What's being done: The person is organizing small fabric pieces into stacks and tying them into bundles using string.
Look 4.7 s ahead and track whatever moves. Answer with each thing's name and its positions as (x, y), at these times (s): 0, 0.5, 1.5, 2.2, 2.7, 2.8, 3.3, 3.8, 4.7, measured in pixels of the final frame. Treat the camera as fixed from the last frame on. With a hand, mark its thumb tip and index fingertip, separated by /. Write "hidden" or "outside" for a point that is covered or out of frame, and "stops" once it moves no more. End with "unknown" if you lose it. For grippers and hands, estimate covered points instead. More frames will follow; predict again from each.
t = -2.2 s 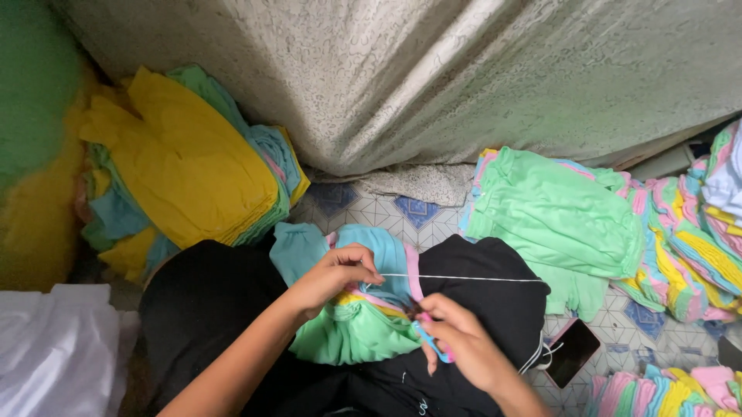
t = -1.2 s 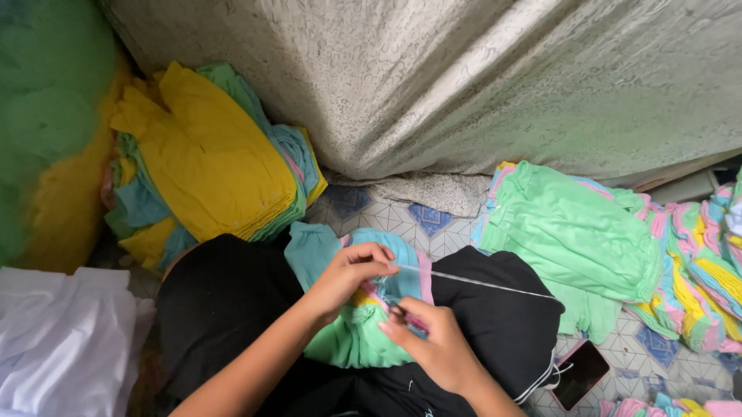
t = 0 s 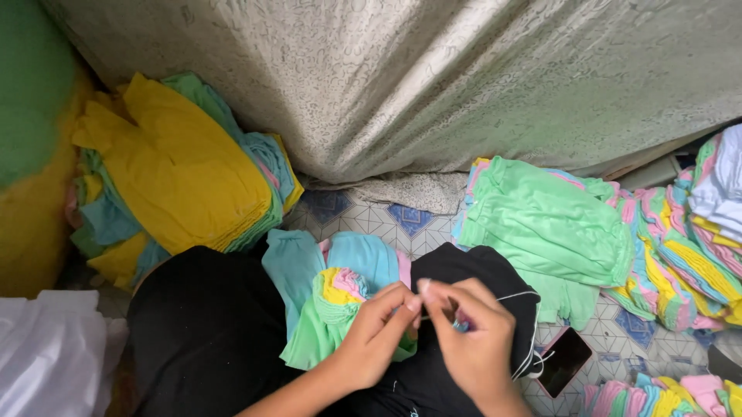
bundle of pastel shorts with green top: (342, 299) (342, 299) (342, 299) (358, 300) (373, 297) (393, 278) (635, 189) (649, 249) (565, 236)
pink and blue thread snips: (459, 317) (445, 330) (481, 322) hidden hidden hidden hidden hidden (522, 308)
white string: (527, 297) (500, 338) (472, 367) (504, 353) stops
left hand: (413, 305)/(416, 327) (405, 288)/(407, 300) (423, 296)/(418, 316) (344, 342)/(371, 261) (369, 303)/(378, 254) (391, 285)/(392, 226) (227, 244)/(207, 245) (208, 235)/(179, 240) (250, 205)/(281, 191)
right hand: (428, 304)/(426, 286) (421, 336)/(416, 345) (432, 337)/(470, 339) (705, 403)/outside (395, 310)/(431, 289) (423, 282)/(456, 267) outside outside/(721, 189) (512, 315)/(521, 302)

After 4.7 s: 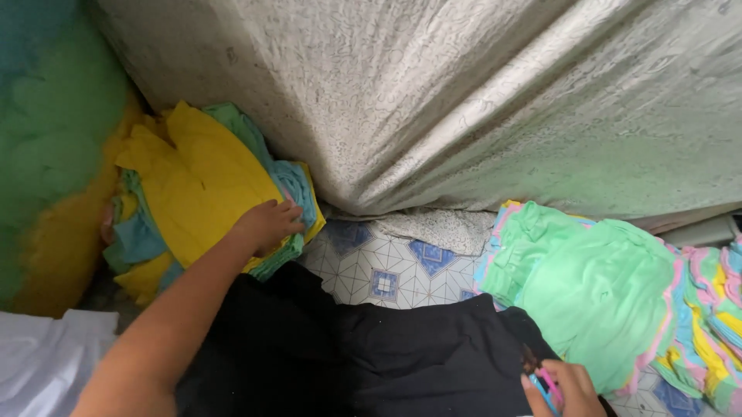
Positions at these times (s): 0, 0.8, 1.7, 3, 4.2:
stack of pastel shorts with yellow top: (209, 185) (200, 188) (231, 165) (369, 281) (319, 385)
pink and blue thread snips: (540, 382) (507, 390) (504, 416) stops
left hand: (266, 238)/(297, 227) (256, 247)/(274, 228) (227, 150)/(224, 130) (348, 190)/(369, 144) (304, 352)/(313, 323)
right hand: (529, 386)/(539, 372) (487, 393)/(508, 367) (353, 278)/(393, 189) (469, 220)/(450, 159) (397, 365)/(392, 339)

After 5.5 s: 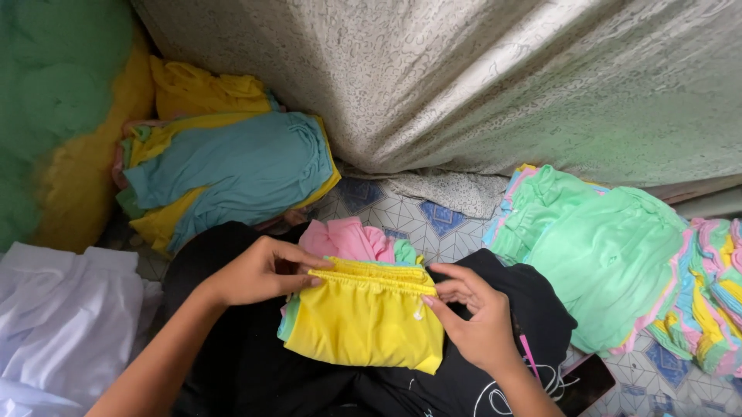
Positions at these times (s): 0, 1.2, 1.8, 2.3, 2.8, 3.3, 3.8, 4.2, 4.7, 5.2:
stack of pastel shorts with yellow top: (362, 303) (352, 298) (356, 296) (358, 296) (358, 294) stops
left hand: (314, 286)/(327, 270) (386, 317)/(417, 290) (401, 315)/(417, 286) (380, 342)/(404, 301) (384, 327)/(408, 282) (390, 320)/(410, 277) (391, 322)/(413, 282) (393, 318)/(413, 279) (370, 341)/(395, 295) (374, 362)/(390, 309)
right hand: (428, 306)/(433, 270) (421, 308)/(417, 300) (415, 315)/(414, 304) (422, 287)/(422, 267) (423, 284)/(421, 270) (416, 303)/(412, 289) (420, 312)/(414, 298) (411, 322)/(407, 311) (416, 275)/(414, 267) (410, 285)/(411, 271)

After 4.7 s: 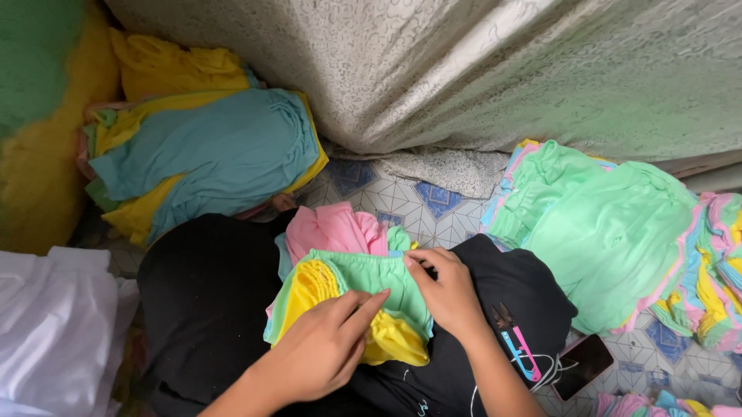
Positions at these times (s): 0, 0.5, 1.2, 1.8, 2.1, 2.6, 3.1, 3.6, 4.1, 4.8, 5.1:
left hand: (360, 341)/(385, 291) (364, 362)/(380, 306) (373, 330)/(394, 281) (373, 323)/(403, 279) (359, 335)/(388, 290) (369, 337)/(394, 292) (370, 332)/(395, 288) (379, 326)/(402, 274) (376, 320)/(405, 273) (347, 337)/(382, 295) (347, 331)/(380, 285)
right hand: (408, 266)/(407, 256) (402, 278)/(402, 263) (400, 305)/(394, 297) (398, 312)/(394, 305) (410, 283)/(408, 265) (408, 283)/(411, 272) (411, 271)/(418, 266) (405, 298)/(414, 263) (432, 290)/(410, 274) (400, 276)/(402, 271) (402, 286)/(404, 272)

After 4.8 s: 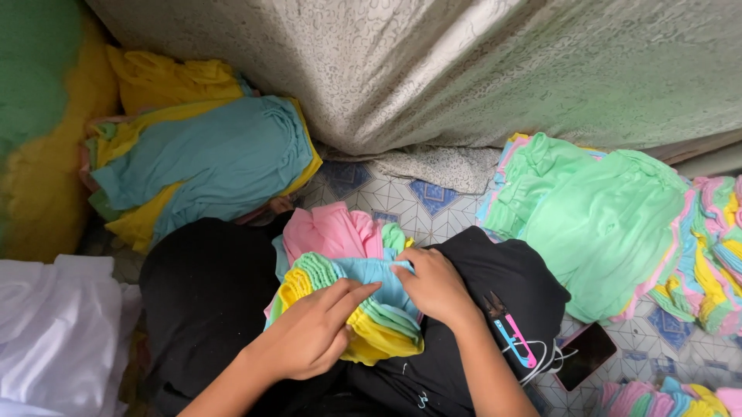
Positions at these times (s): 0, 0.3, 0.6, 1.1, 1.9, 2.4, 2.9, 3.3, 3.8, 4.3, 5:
left hand: (342, 330)/(376, 287) (342, 323)/(373, 278) (349, 319)/(377, 272) (352, 320)/(382, 274) (357, 324)/(381, 273) (349, 325)/(382, 270) (332, 346)/(368, 297) (328, 342)/(364, 289) (333, 338)/(369, 286) (334, 330)/(370, 277) (338, 330)/(374, 282)
right hand: (396, 270)/(399, 266) (398, 280)/(400, 266) (389, 289)/(391, 265) (401, 299)/(401, 265) (392, 301)/(396, 272) (411, 294)/(390, 270) (386, 273)/(387, 272) (397, 299)/(394, 288) (401, 285)/(404, 275) (381, 299)/(376, 292) (400, 269)/(392, 268)

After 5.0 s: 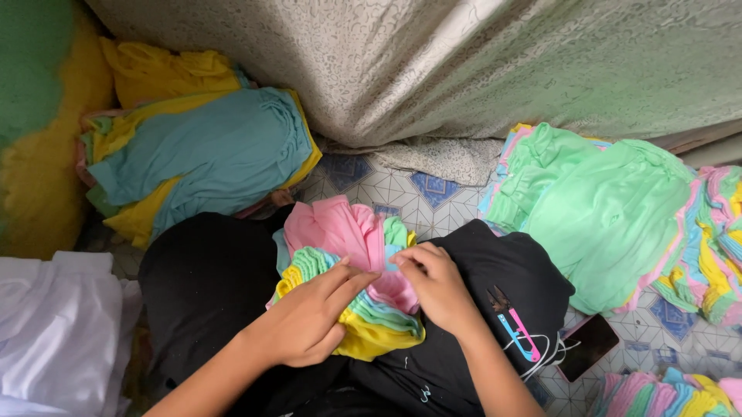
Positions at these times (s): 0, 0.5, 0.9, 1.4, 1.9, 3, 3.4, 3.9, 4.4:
stack of pastel shorts with yellow top: (348, 280) (347, 282) (347, 281) (346, 281) (350, 281) (348, 281) (353, 280) (370, 284) (374, 283)
left hand: (338, 327)/(374, 278) (340, 334)/(380, 286) (346, 331)/(381, 276) (338, 327)/(375, 276) (332, 336)/(375, 282) (339, 326)/(374, 273) (354, 321)/(385, 269) (361, 307)/(408, 266) (368, 307)/(413, 262)
right hand: (401, 265)/(393, 263) (410, 290)/(401, 276) (390, 299)/(406, 241) (417, 287)/(398, 246) (400, 289)/(400, 294) (385, 290)/(389, 253) (415, 272)/(399, 248) (605, 300)/(590, 282) (608, 338)/(589, 342)

